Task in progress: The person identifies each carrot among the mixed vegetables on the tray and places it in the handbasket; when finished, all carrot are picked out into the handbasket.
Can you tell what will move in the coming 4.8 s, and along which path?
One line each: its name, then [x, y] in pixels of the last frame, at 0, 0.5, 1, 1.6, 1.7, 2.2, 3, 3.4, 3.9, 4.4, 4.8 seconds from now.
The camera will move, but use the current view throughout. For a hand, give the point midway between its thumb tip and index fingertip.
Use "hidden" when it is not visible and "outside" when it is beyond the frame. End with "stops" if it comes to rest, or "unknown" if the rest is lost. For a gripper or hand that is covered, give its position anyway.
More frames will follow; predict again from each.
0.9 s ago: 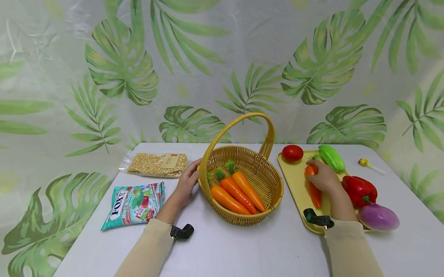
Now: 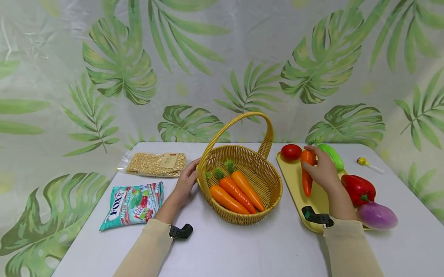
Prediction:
orange carrot with green top: [307, 170] [304, 165] [298, 162] [291, 157] [288, 157] [276, 161] [260, 177] [258, 180] [255, 182] stops
right hand: [305, 155] [302, 150] [296, 146] [290, 142] [287, 142] [275, 147] [254, 164] [252, 167] [249, 170] stops

